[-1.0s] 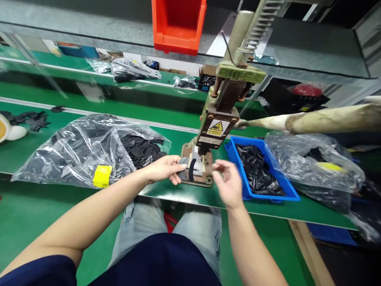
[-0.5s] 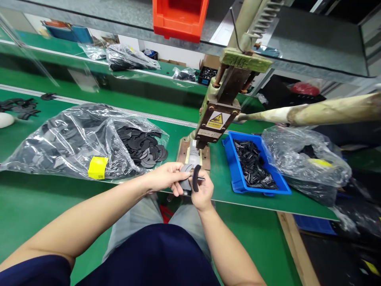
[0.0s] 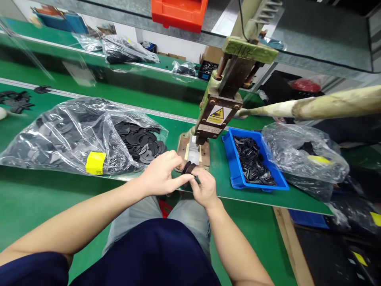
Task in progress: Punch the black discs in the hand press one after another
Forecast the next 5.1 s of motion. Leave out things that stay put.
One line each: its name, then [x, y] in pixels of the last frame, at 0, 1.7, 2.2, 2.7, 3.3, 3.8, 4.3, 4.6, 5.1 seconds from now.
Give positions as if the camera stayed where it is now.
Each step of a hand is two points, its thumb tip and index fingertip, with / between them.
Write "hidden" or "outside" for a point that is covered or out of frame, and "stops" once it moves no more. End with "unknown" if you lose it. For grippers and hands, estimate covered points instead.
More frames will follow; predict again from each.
tape-wrapped press lever: [307, 109] [307, 109] [307, 109] [307, 109] [307, 109] [307, 109] [307, 109] [307, 109] [318, 109]
black curved disc assembly: [189, 169] [21, 101] [31, 91] hidden hidden hidden hidden hidden hidden
small black plastic strip: hidden hidden hidden hidden [263, 159] [201, 186] [197, 187] [194, 188] [192, 149]
left hand: [189, 174]/[181, 172] [29, 107]/[21, 100] [34, 113]/[30, 112] unknown

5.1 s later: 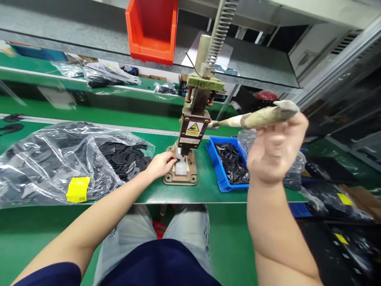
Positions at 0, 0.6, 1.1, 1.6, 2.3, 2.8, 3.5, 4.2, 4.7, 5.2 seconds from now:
tape-wrapped press lever: [253, 119] [228, 151] [220, 154] stops
black curved disc: hidden hidden hidden hidden [154, 153] [171, 152] [176, 161] [180, 159] stops
black curved disc: hidden hidden hidden hidden hidden hidden hidden hidden [147, 162] [167, 158]
left hand: [176, 160]/[176, 161] [178, 159]/[180, 161] [149, 152]/[151, 149] [134, 168]/[145, 161] [151, 156]/[152, 154] [175, 157]/[169, 152] [182, 160]/[177, 158] [139, 165]/[141, 158] [148, 160]/[148, 159] [170, 161]/[167, 161]
right hand: [273, 141]/[275, 113] [228, 171]/[229, 178] [217, 181]/[218, 186] [216, 180]/[218, 185] [217, 180]/[218, 186] [217, 181]/[218, 187] [219, 182]/[218, 186] [217, 180]/[219, 185] stops

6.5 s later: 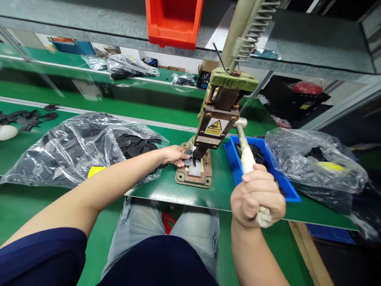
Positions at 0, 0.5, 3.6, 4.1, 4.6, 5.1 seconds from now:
tape-wrapped press lever: [248, 159] [282, 123] stops
black curved disc: [194, 159] [187, 169] hidden hidden hidden hidden
black curved disc: [188, 156] [177, 168] hidden hidden hidden hidden
small black plastic strip: hidden hidden hidden hidden [225, 175] [184, 203]
left hand: [193, 158]/[187, 157] [183, 166]/[173, 168] [133, 182]/[133, 176] [177, 184]/[176, 178] [175, 188]/[176, 181] [178, 205]/[183, 199]
right hand: [255, 195]/[251, 197] [202, 172]/[204, 163] [272, 173]/[276, 168] unknown

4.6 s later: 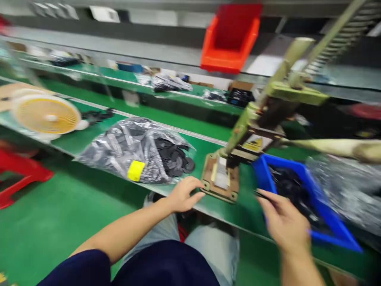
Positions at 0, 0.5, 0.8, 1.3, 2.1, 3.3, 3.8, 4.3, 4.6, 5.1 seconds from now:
tape-wrapped press lever: [339, 148] [339, 148] [339, 148] outside [292, 183] [294, 185] stops
small black plastic strip: [261, 195] [214, 212] [219, 215] [216, 170] hidden hidden hidden hidden hidden hidden
black curved disc: hidden hidden hidden hidden hidden hidden [224, 167] [225, 174] [223, 175] [230, 174]
left hand: [204, 196]/[206, 189] [208, 213]/[214, 209] [207, 214]/[214, 212] [214, 170]/[215, 171] [198, 156]/[201, 156] unknown
right hand: [252, 202]/[249, 196] [218, 218]/[217, 210] [217, 218]/[216, 210] outside [280, 213]/[278, 217] [284, 215]/[281, 218] [284, 217]/[280, 218] [287, 217]/[282, 219] [287, 217]/[282, 218] [285, 215]/[282, 218]

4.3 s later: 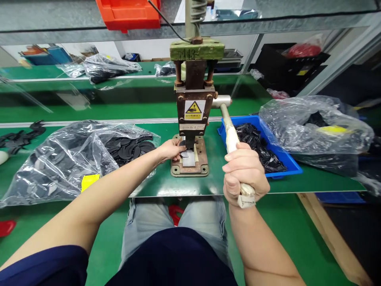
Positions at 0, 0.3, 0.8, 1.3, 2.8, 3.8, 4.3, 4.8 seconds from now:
tape-wrapped press lever: [232, 141] [232, 140] [232, 140] [229, 138] [228, 139] [271, 77] [275, 72] [275, 72]
black curved disc: [184, 152] [183, 153] [184, 151] [184, 151] [184, 151] [179, 151] [160, 179] [164, 182]
black curved disc: hidden hidden hidden [162, 158] [178, 149] [177, 149] [168, 171] [170, 175]
left hand: [190, 148]/[183, 148] [190, 148]/[185, 149] [163, 150]/[160, 148] [163, 162]/[161, 159] [183, 147]/[177, 148] [183, 147]/[176, 149] [173, 169]/[165, 172] [175, 173]/[166, 174]
right hand: [228, 177]/[228, 179] [228, 177]/[228, 179] [226, 176]/[228, 178] [228, 175]/[228, 178] [229, 175]/[229, 179] [272, 103]/[311, 46] [176, 175]/[177, 170] [180, 178]/[178, 175]

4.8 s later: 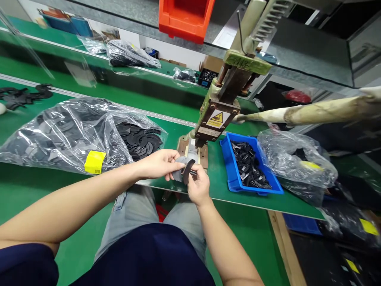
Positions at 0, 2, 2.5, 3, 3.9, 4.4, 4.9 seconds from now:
small black plastic strip: hidden hidden hidden [257, 165] [191, 177] [186, 178] [187, 182]
left hand: [189, 168]/[177, 167] [148, 157]/[153, 152] [171, 175]/[173, 173] [170, 174]/[172, 173] [188, 177]/[191, 174] [183, 176]/[181, 178] [182, 186]/[185, 180]
right hand: [187, 174]/[186, 171] [231, 194]/[229, 189] unknown

